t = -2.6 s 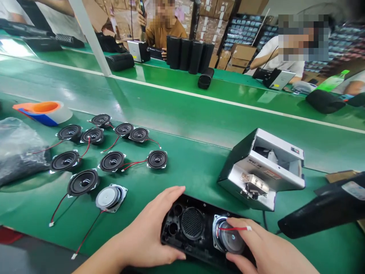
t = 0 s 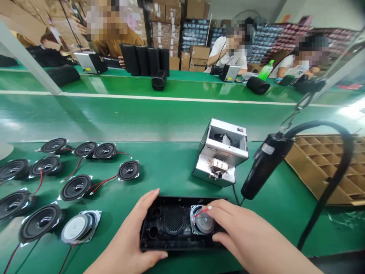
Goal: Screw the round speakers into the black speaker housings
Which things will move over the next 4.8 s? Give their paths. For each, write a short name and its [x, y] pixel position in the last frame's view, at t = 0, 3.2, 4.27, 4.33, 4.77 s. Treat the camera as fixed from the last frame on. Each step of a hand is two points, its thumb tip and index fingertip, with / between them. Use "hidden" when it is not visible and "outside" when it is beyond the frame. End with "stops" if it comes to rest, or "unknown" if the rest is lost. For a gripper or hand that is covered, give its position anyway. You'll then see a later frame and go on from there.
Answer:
black speaker housing: [185, 225] [197, 224] stops
black electric screwdriver: [265, 165] [255, 189] [260, 152] [261, 150] [254, 143]
left hand: [157, 246]/[157, 193] [202, 254]/[206, 221] [206, 242]/[206, 219] [206, 240]/[206, 219] [205, 238]/[205, 218]
right hand: [220, 228]/[205, 216] [274, 201]/[230, 180] unknown

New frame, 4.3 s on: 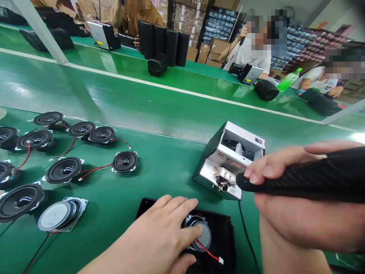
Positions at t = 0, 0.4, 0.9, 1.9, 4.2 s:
black electric screwdriver: [308, 180] [295, 166] [301, 167] outside [295, 165]
left hand: [198, 259]/[201, 233] [197, 255]/[199, 231] [194, 254]/[199, 232] [198, 254]/[201, 221] [196, 270]/[193, 234]

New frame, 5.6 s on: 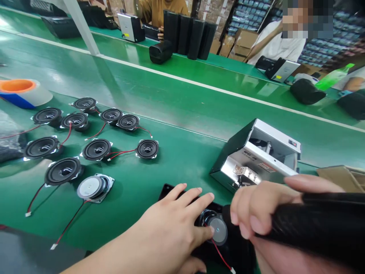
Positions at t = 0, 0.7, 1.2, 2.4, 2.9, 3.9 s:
black speaker housing: [205, 228] [205, 228] [202, 234] [199, 226] stops
black electric screwdriver: [305, 222] [276, 210] [293, 220] outside outside outside
left hand: [210, 272]/[214, 233] [213, 272]/[215, 233] [209, 271]/[212, 225] [178, 245]/[172, 184] stops
right hand: [334, 216]/[286, 185] [328, 232]/[250, 177] unknown

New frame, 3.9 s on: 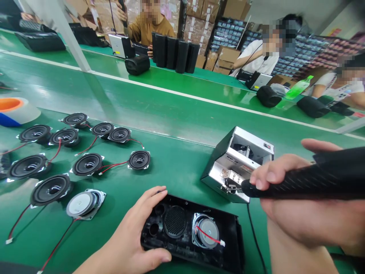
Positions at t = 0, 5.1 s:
black speaker housing: [191, 231] [196, 239]
round speaker with red wire: [85, 204] [179, 231]
black electric screwdriver: [314, 179] [289, 193]
left hand: [169, 256]/[165, 194] [171, 241]/[186, 219]
right hand: outside/[301, 143] [241, 246]/[256, 243]

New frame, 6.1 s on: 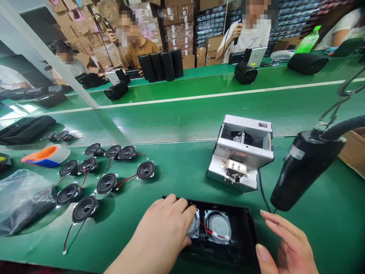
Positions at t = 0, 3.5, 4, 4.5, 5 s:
black electric screwdriver: [302, 170] hidden [225, 187] [216, 192] [225, 190]
left hand: [186, 240]/[192, 214] [179, 237]/[189, 217] [184, 233]/[192, 215] stops

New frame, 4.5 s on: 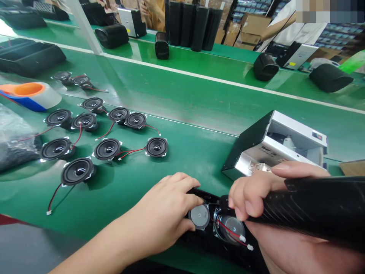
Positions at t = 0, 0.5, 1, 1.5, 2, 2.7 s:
black electric screwdriver: [305, 208] [320, 211] [333, 219] [317, 208] outside outside

